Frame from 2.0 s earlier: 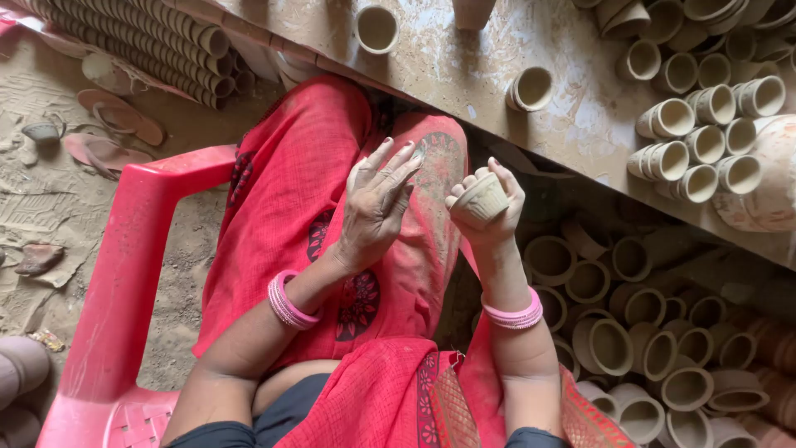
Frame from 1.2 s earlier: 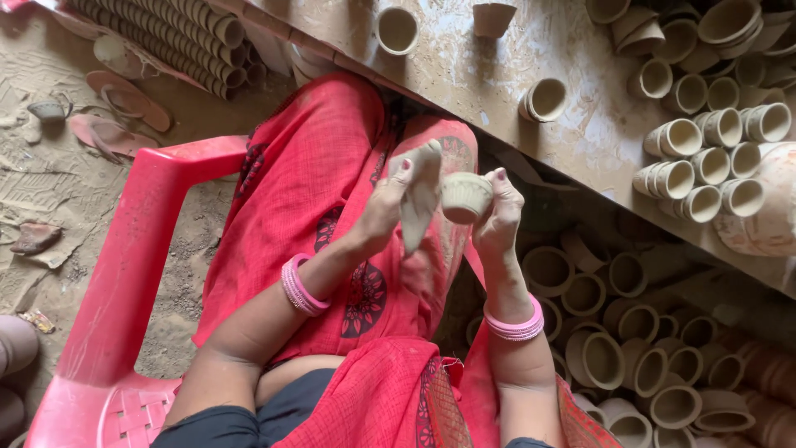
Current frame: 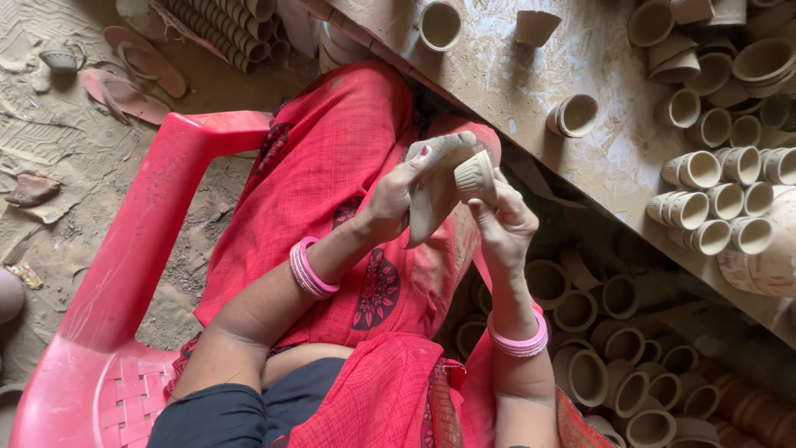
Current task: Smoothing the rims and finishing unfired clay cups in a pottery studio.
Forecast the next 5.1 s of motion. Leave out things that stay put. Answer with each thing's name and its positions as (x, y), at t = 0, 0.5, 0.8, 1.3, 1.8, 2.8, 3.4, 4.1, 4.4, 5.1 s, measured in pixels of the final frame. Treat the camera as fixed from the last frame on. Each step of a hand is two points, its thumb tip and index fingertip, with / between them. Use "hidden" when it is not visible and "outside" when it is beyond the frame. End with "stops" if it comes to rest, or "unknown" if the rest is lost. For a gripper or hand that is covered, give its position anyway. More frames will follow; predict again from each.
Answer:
small unfired clay cup: (476, 178) (466, 181) (473, 185) (483, 197) (479, 193) (469, 183) hidden hidden (429, 186) hidden
grey-green sandpaper piece: (435, 184) (434, 198) (458, 158) (426, 169) (421, 182) (429, 206) (435, 167) (428, 136) (425, 124) (410, 163)
left hand: (429, 151)/(466, 141) (438, 159)/(477, 165) (455, 175)/(470, 147) (465, 200)/(484, 160) (463, 213)/(478, 179) (440, 164)/(463, 170) (481, 218)/(496, 170) (452, 157)/(459, 115) (426, 123)/(434, 97) (462, 202)/(485, 162)
right hand: (469, 200)/(477, 186) (455, 214)/(463, 192) (462, 213)/(468, 193) (465, 210)/(471, 184) (468, 201)/(467, 183) (468, 204)/(473, 181) (466, 204)/(474, 181) (437, 210)/(437, 204) (428, 212)/(426, 196) (437, 200)/(436, 196)

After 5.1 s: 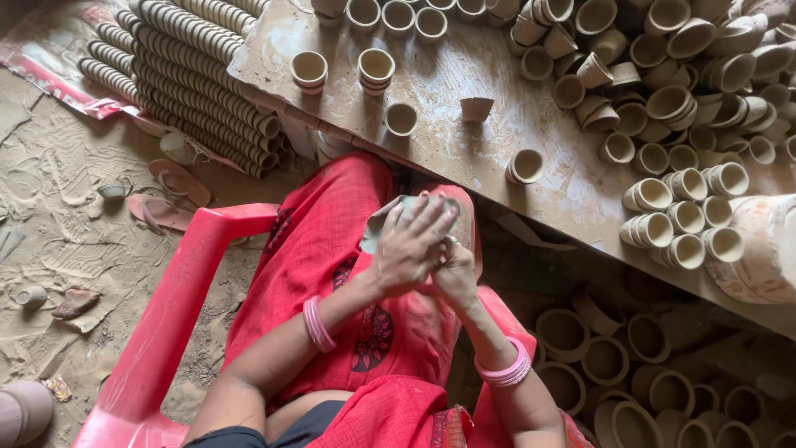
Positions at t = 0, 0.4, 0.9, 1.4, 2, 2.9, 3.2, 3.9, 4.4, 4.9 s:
small unfired clay cup: hidden hidden (423, 229) (424, 247) (437, 231) (428, 215) (427, 213) (441, 204) (442, 197) (458, 198)
grey-green sandpaper piece: (392, 221) (411, 235) (418, 197) (412, 214) (410, 210) (406, 206) (402, 207) (419, 198) (422, 184) (425, 190)
left hand: (442, 246)/(451, 209) (448, 264)/(455, 230) (414, 213)/(417, 189) (409, 222)/(416, 200) (433, 235)/(433, 200) (397, 183)/(426, 182) (393, 185)/(420, 187) (411, 174)/(427, 171) stops
right hand: (427, 251)/(425, 248) (435, 254)/(435, 239) (425, 252)/(417, 240) (410, 263)/(411, 240) (431, 254)/(427, 231) (439, 228)/(437, 217) (439, 222)/(433, 212) (459, 211)/(448, 197) (428, 222)/(456, 189) (431, 215)/(477, 177)

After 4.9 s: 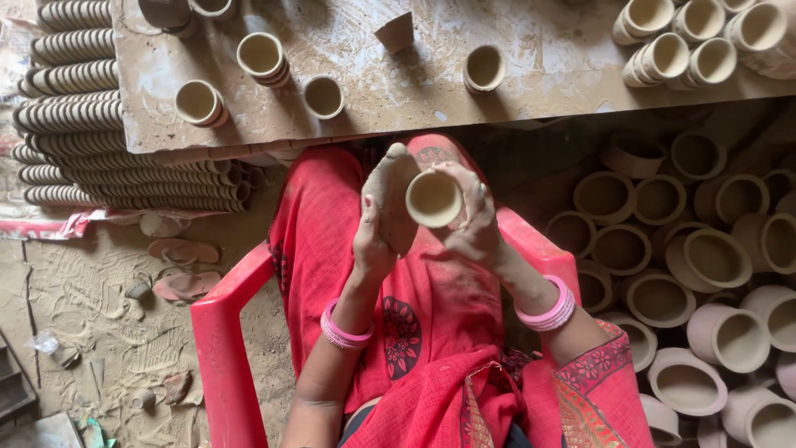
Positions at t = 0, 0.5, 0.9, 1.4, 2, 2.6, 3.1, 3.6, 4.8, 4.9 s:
small unfired clay cup: (434, 199) (438, 186) (425, 205) (431, 199) (436, 189) (444, 201) (434, 198) (432, 198) (411, 226) (406, 227)
grey-green sandpaper piece: (397, 199) (385, 209) (406, 223) (409, 214) (416, 240) (432, 226) (417, 220) (385, 217) (405, 230) (413, 255)
left hand: (367, 198)/(395, 169) (378, 218)/(380, 182) (431, 246)/(435, 216) (435, 226)/(440, 214) (420, 209)/(430, 198) (456, 239)/(458, 224) (452, 239)/(445, 219) (429, 232)/(438, 212) (402, 202)/(385, 162) (400, 208)/(384, 167)
right hand: (416, 227)/(442, 170) (426, 213)/(450, 161) (430, 186)/(415, 192) (423, 187)/(416, 182) (442, 179)/(431, 164) (456, 184)/(429, 189) (440, 180)/(423, 189) (421, 199)/(421, 198) (408, 216)/(407, 216) (411, 216)/(403, 214)

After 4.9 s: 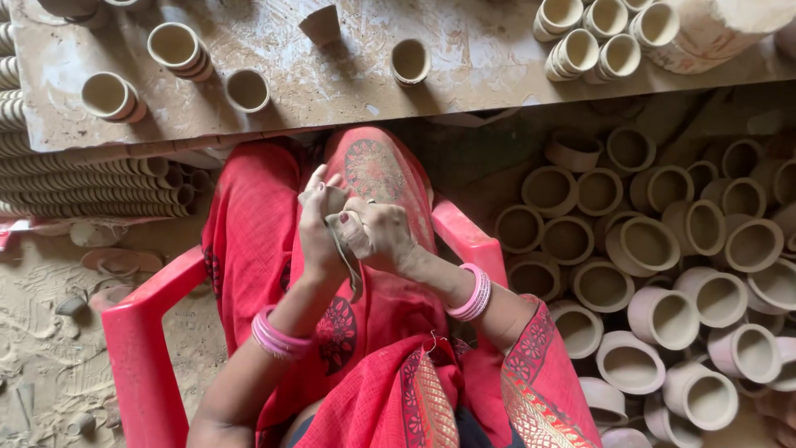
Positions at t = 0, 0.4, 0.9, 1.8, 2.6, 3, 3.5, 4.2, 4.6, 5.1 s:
small unfired clay cup: (341, 229) hidden hidden hidden (415, 181) (414, 177) (417, 170) (403, 185) (374, 169) (381, 157)
grey-green sandpaper piece: (347, 255) (304, 238) hidden hidden (355, 215) (343, 212) (373, 224) (358, 217) (350, 213) (360, 220)
left hand: (329, 208)/(314, 171) (374, 275)/(387, 257) (349, 208)/(332, 165) (372, 215)/(373, 181) (327, 183)/(334, 162) (331, 192)/(328, 163) (433, 237)/(431, 205) (389, 204)/(362, 159) (317, 196)/(337, 163) (331, 197)/(348, 168)
right hand: (343, 217)/(338, 218) (327, 238)/(325, 230) (338, 209)/(330, 222) (361, 224)/(363, 213) (431, 144)/(385, 181) (432, 140)/(385, 174) (443, 148)/(408, 158) (414, 156)/(378, 156) (404, 148)/(365, 143) (410, 145)/(383, 142)

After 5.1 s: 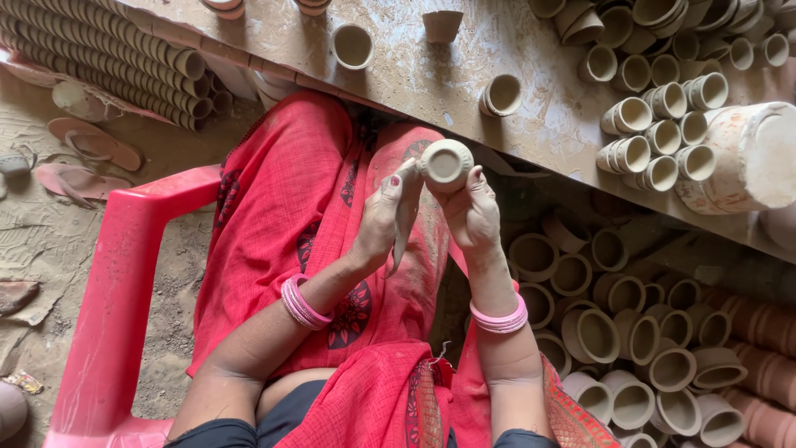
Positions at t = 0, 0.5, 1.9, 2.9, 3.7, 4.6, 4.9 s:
small unfired clay cup: (446, 165) (433, 186) (384, 200) (402, 194) (403, 189) (397, 196) (404, 194)
grey-green sandpaper piece: (407, 212) (402, 204) (386, 161) (390, 170) (385, 169) (381, 165) (384, 162)
left hand: (395, 178)/(416, 160) (389, 174)/(411, 156) (364, 143)/(393, 136) (389, 174)/(403, 151) (378, 174)/(399, 141) (377, 174)/(392, 148) (385, 170)/(397, 138)
right hand: (480, 168)/(454, 153) (467, 176)/(435, 168) (380, 223)/(375, 205) (395, 212)/(392, 202) (394, 222)/(390, 211) stops

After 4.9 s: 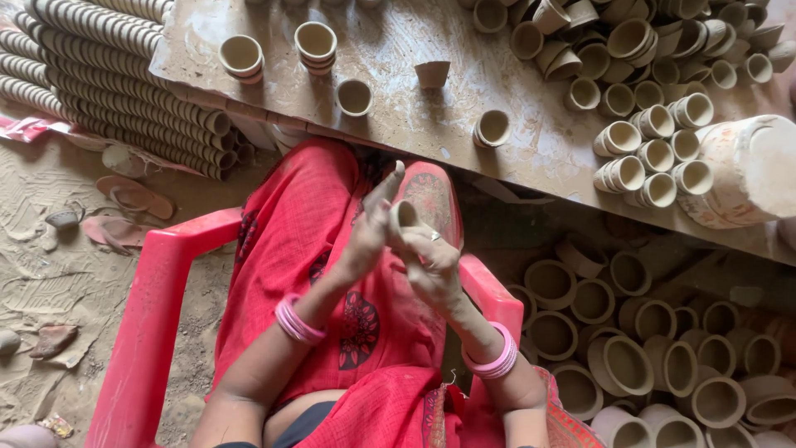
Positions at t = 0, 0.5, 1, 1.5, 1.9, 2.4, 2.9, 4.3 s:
small unfired clay cup: (403, 220) (418, 207) (422, 211) (414, 218) (420, 209) hidden hidden hidden
grey-green sandpaper piece: (384, 193) (398, 207) (399, 203) (377, 203) (391, 180) (393, 207) (387, 224) (361, 237)
left hand: (385, 200)/(396, 172) (418, 235)/(397, 186) (417, 232)/(397, 192) (357, 186)/(376, 164) (391, 207)/(390, 173) (422, 227)/(416, 191) (429, 235)/(423, 202) (416, 209)/(407, 184)
right hand: (396, 246)/(390, 238) (418, 232)/(416, 206) (422, 230)/(417, 219) (438, 220)/(421, 210) (431, 222)/(422, 214) (426, 226)/(423, 216) (434, 227)/(425, 216) (415, 241)/(412, 236)

